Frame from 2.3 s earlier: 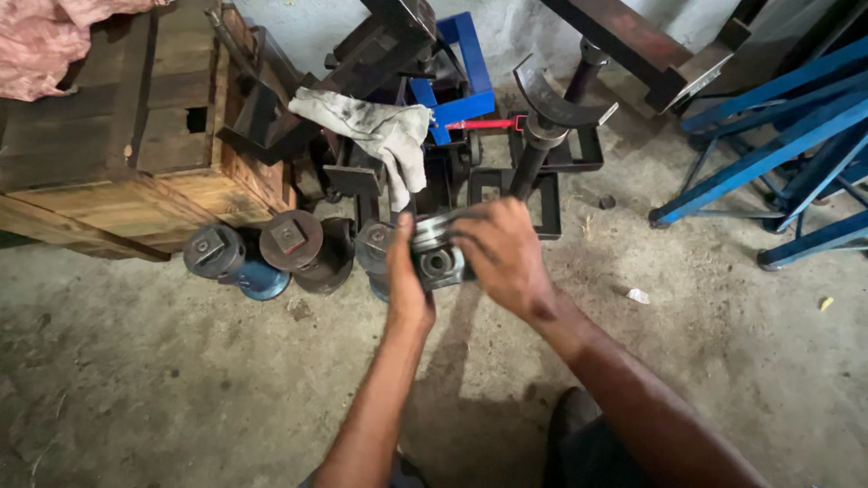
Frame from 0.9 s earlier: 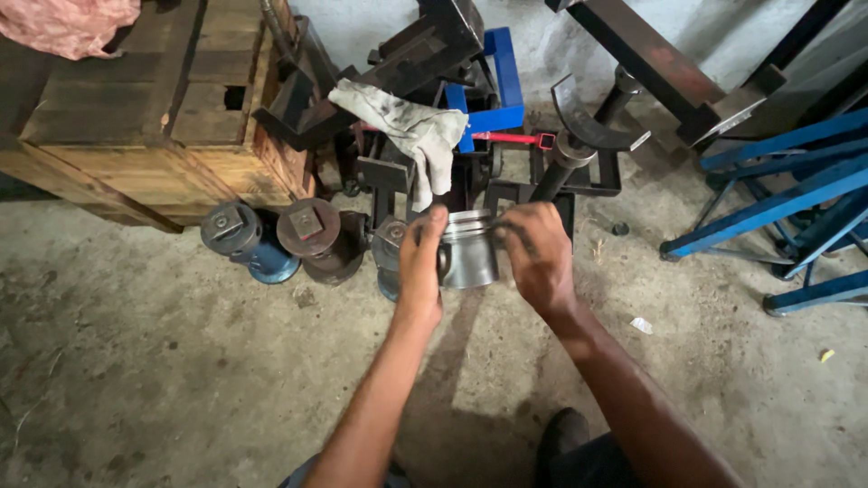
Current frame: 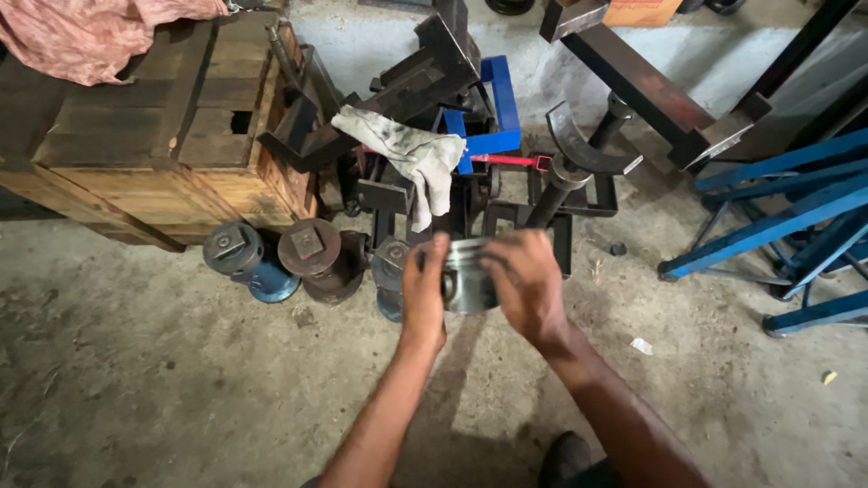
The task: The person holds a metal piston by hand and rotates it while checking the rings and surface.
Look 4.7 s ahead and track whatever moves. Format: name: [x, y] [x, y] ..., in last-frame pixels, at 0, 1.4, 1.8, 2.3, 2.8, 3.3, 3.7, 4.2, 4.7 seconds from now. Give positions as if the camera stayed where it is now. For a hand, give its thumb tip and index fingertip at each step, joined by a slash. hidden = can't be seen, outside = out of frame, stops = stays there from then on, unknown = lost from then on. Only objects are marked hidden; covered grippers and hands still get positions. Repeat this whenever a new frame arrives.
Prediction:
left hand: [436, 238]/[444, 240] [431, 237]/[442, 233] [432, 233]/[450, 237] [449, 238]/[444, 238] [416, 235]/[458, 233] [429, 235]/[451, 236] [430, 236]/[454, 242] [421, 232]/[450, 229] [430, 233]/[457, 241]
right hand: [486, 259]/[487, 248] [492, 254]/[490, 242] [507, 251]/[507, 240] [488, 266]/[486, 251] [505, 246]/[505, 237] [499, 254]/[500, 244] [489, 253]/[496, 243] [508, 248]/[510, 240] [490, 248]/[494, 239]

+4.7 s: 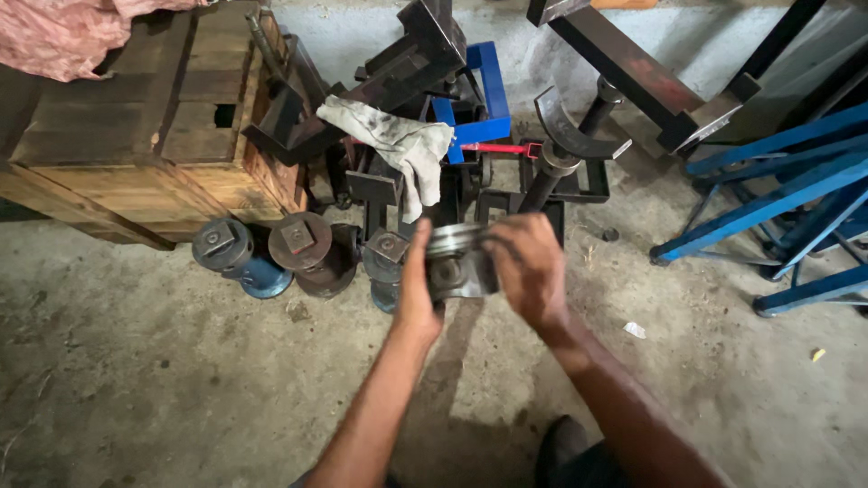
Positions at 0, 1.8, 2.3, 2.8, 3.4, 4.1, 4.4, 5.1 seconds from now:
metal piston: [458, 262] hidden hidden hidden [522, 218] [446, 241] [440, 240] [432, 234]
small folded sandpaper strip: hidden hidden hidden hidden hidden [484, 216] [474, 218] [501, 198]
right hand: [482, 241]/[486, 232] [538, 263]/[535, 249] [520, 274]/[515, 247] [531, 234]/[532, 219] [557, 204]/[561, 192] [489, 220]/[489, 210] [483, 223]/[481, 210] [510, 197]/[502, 191]

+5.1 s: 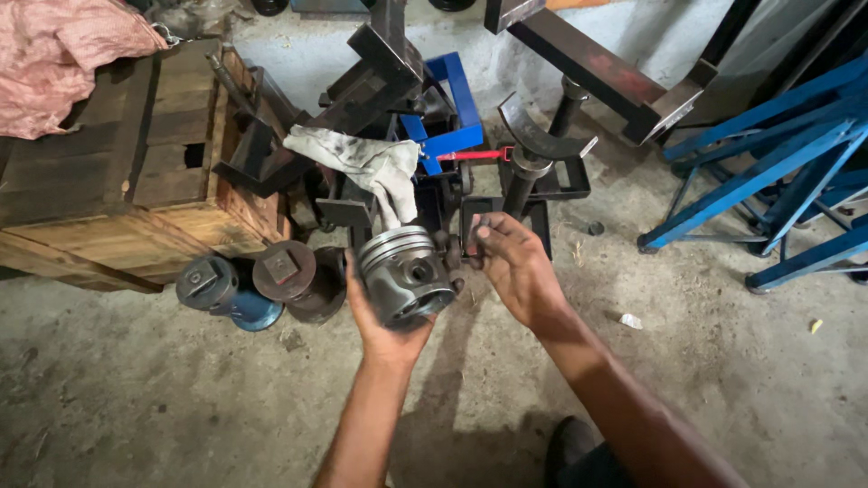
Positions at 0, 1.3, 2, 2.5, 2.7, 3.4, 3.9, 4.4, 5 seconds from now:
metal piston: [406, 277] [412, 278] [430, 281] [468, 278] [491, 270] [428, 260] [407, 229] [422, 304] [418, 309]
small folded sandpaper strip: [476, 230] [466, 240] [483, 237] [482, 234] [482, 233] [481, 230] [505, 218] [486, 262] [474, 282]
left hand: [346, 256]/[407, 234] [351, 249]/[417, 228] [425, 280]/[383, 222] [450, 281]/[415, 225] [462, 280]/[432, 241] [390, 244]/[416, 237] [372, 212]/[391, 207] [375, 286]/[402, 275] [362, 294]/[396, 282]
right hand: [485, 229]/[477, 222] [478, 241]/[471, 232] [486, 243]/[479, 240] [499, 278]/[475, 252] [505, 252]/[482, 247] [475, 233]/[480, 227] [514, 221]/[511, 206] [494, 261]/[491, 252] [476, 293]/[470, 277]

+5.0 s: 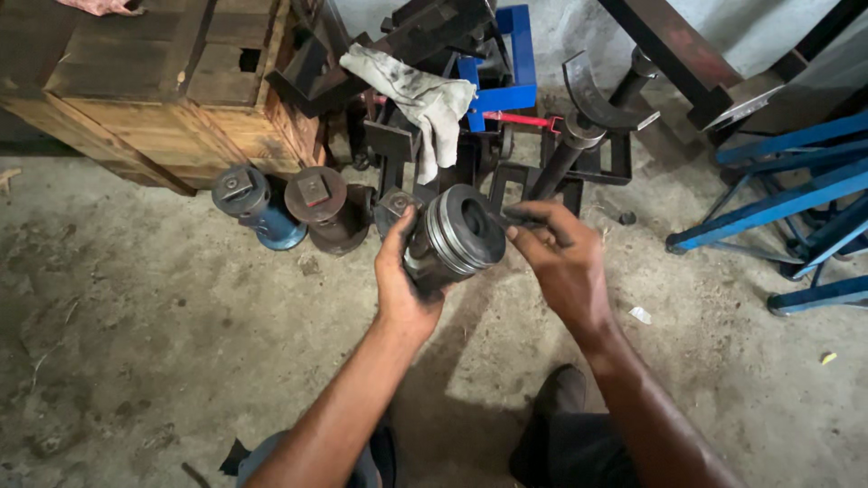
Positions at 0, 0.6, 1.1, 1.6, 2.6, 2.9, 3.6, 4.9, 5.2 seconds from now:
metal piston: [454, 239] [432, 232] [438, 232] [440, 229] [426, 230] [430, 229] [414, 230] [418, 229] [414, 222]
small folded sandpaper strip: [515, 221] [493, 230] [500, 236] [498, 235] [465, 243] [454, 253] [459, 239] [463, 243] [456, 245]
left hand: [404, 212]/[438, 209] [380, 210]/[416, 203] [390, 209]/[428, 203] [390, 204]/[424, 199] [377, 214]/[405, 204] [378, 215]/[404, 206] [362, 215]/[386, 203] stops
right hand: [516, 232]/[512, 216] [492, 251]/[484, 224] [505, 255]/[492, 240] [498, 246]/[488, 232] [482, 267]/[462, 252] [470, 266]/[459, 253] [470, 258]/[454, 242] [467, 255]/[454, 244] [472, 260]/[460, 247]

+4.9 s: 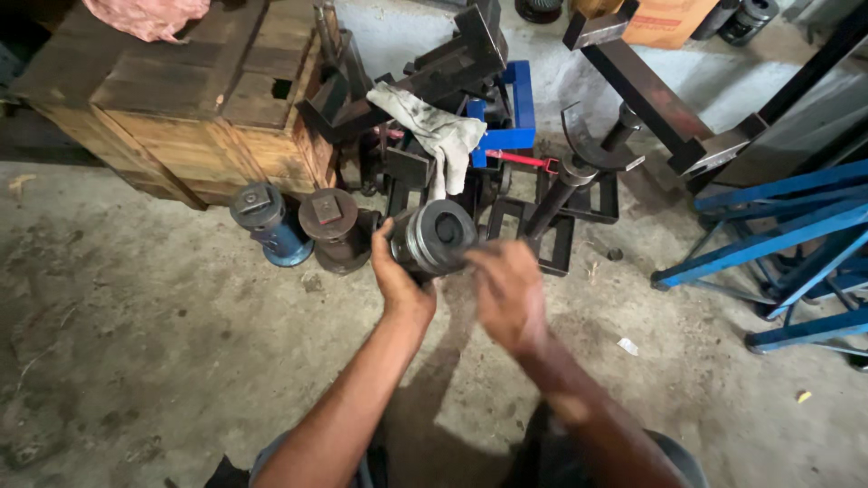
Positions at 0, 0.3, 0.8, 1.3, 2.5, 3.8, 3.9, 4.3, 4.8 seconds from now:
small folded sandpaper strip: [475, 251] [469, 253] [475, 257] [484, 246] [484, 256] [477, 259] [484, 249] [516, 236] [529, 237]
right hand: [477, 263]/[467, 251] [482, 267]/[473, 254] [482, 261]/[475, 253] [498, 254]/[491, 245] [496, 268]/[485, 258] [495, 273]/[489, 258] [500, 260]/[492, 248] [517, 239]/[509, 230] [542, 237]/[542, 227]

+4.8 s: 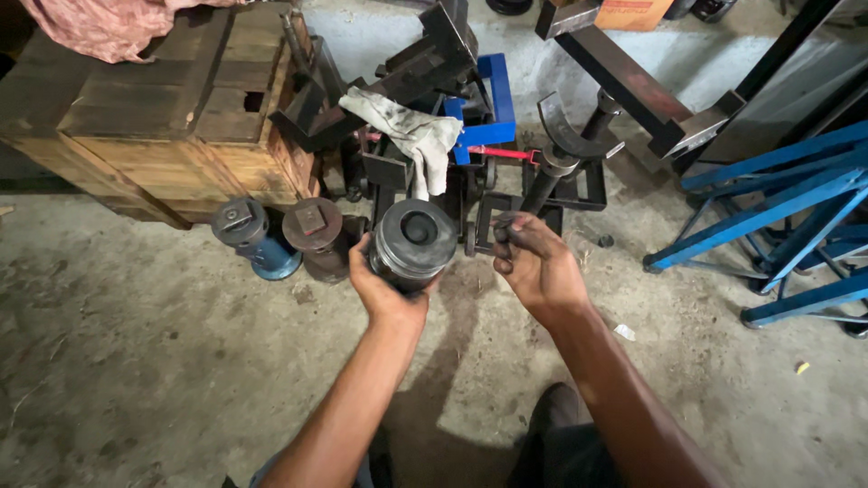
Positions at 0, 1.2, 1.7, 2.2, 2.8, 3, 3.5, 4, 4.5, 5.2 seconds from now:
metal piston: [411, 245] [419, 247] [410, 243] [410, 242] [419, 247] [425, 247] [413, 243] [417, 244] [420, 244] [452, 248]
small folded sandpaper strip: [505, 230] [467, 242] [458, 248] [469, 249] [473, 256] [482, 237] [447, 255] [469, 249] [468, 256] [482, 240]
left hand: [361, 239]/[388, 222] [368, 237]/[397, 225] [356, 233]/[379, 223] [355, 230]/[379, 217] [373, 231]/[394, 224] [377, 229]/[401, 223] [363, 232]/[383, 219] [369, 227]/[389, 222] [374, 227]/[396, 224] [421, 227]/[446, 234]
right hand: [518, 229]/[516, 220] [471, 248]/[468, 238] [467, 265]/[461, 253] [467, 266]/[460, 253] [481, 279]/[462, 259] [486, 264]/[473, 247] [453, 282]/[439, 263] [466, 272]/[453, 252] [467, 278]/[452, 258] [480, 265]/[465, 246]

